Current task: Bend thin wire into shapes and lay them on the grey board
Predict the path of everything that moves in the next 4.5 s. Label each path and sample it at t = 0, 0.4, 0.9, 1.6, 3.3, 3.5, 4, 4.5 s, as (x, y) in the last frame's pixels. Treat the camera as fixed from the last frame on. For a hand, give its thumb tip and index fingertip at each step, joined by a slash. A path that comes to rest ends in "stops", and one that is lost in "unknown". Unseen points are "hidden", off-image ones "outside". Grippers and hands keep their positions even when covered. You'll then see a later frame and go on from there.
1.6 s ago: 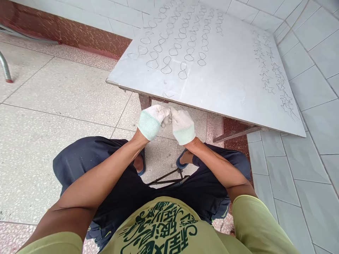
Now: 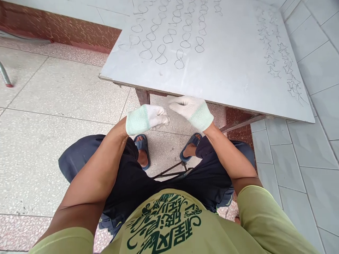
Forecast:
thin wire star piece: (167, 107) (166, 115) (168, 126) (167, 106) (171, 98) (166, 92) (167, 98) (166, 99)
left hand: (170, 121)/(163, 126) (166, 127)/(157, 129) (163, 138)/(166, 134) (168, 109)/(161, 120) (172, 104)/(164, 106) (167, 99)/(160, 102) (171, 101)/(161, 109) unknown
right hand: (166, 104)/(166, 107) (164, 111)/(168, 117) (164, 126)/(171, 129) (167, 101)/(169, 107) unknown

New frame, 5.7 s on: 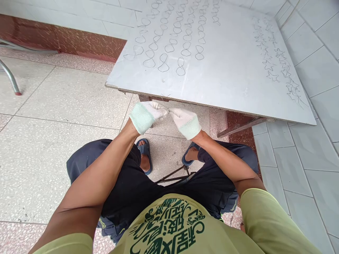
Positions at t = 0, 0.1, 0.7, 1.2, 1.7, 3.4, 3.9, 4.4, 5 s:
thin wire star piece: (166, 102) (167, 102) (163, 95) (163, 96) (166, 104) (162, 95) (166, 108) (172, 115) (168, 104)
right hand: (166, 113)/(164, 117) (167, 113)/(163, 116) (171, 110)/(169, 112) (174, 110)/(168, 113) (176, 112)/(172, 116) (169, 114)/(165, 109) (170, 115)/(172, 121) (172, 121)/(178, 125) (171, 109)/(170, 110)

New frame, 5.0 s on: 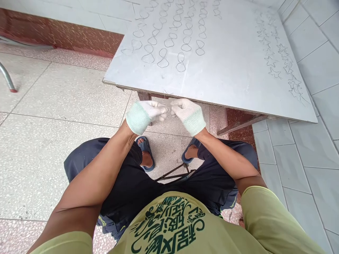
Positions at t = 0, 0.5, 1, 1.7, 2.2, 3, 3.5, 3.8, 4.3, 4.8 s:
thin wire star piece: (167, 101) (166, 101) (167, 105) (166, 98) (165, 88) (169, 106) (171, 99) (168, 97) (169, 102) (168, 103)
right hand: (171, 106)/(170, 108) (168, 102)/(171, 106) (168, 107)/(170, 110) (169, 104)/(170, 110) (173, 103)/(170, 111) (170, 104)/(171, 103) (171, 97)/(174, 108) (166, 110)/(171, 117) (172, 111)/(171, 117) (171, 112)/(172, 118)

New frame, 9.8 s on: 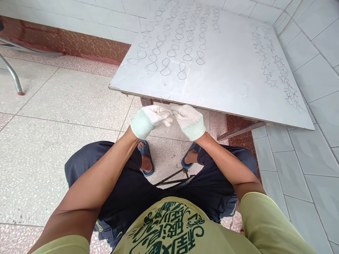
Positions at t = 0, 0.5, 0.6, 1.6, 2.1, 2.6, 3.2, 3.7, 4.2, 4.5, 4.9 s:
thin wire star piece: (167, 104) (166, 106) (167, 106) (170, 123) (169, 110) (170, 112) (169, 111) (170, 96) (169, 98) (168, 100) (167, 97)
left hand: (176, 115)/(169, 121) (171, 114)/(166, 117) (172, 113)/(167, 119) (174, 125)/(165, 132) (169, 117)/(165, 119) (170, 119)/(165, 120) (170, 119)/(164, 120) (173, 116)/(173, 109) (170, 113)/(169, 113) (168, 111)/(165, 113) (167, 113)/(168, 105)
right hand: (173, 110)/(166, 113) (173, 112)/(166, 114) (173, 112)/(167, 116) (172, 126)/(171, 131) (178, 116)/(178, 123) (176, 114)/(180, 122) (175, 112)/(171, 119) (179, 107)/(173, 112) (176, 108)/(173, 116) stops

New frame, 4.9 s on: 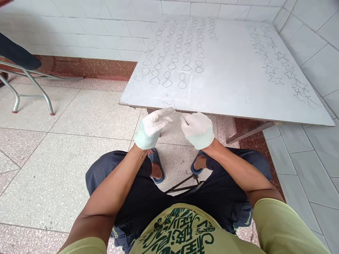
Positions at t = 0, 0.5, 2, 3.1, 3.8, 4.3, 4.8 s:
thin wire star piece: (170, 106) (173, 111) (174, 126) (180, 125) (177, 128) (176, 124) (177, 125)
right hand: (180, 117)/(178, 122) (177, 121)/(180, 128) (174, 128)/(177, 134) (180, 122)/(184, 126) (170, 126)/(181, 132) (173, 114)/(179, 122) (175, 121)/(180, 127)

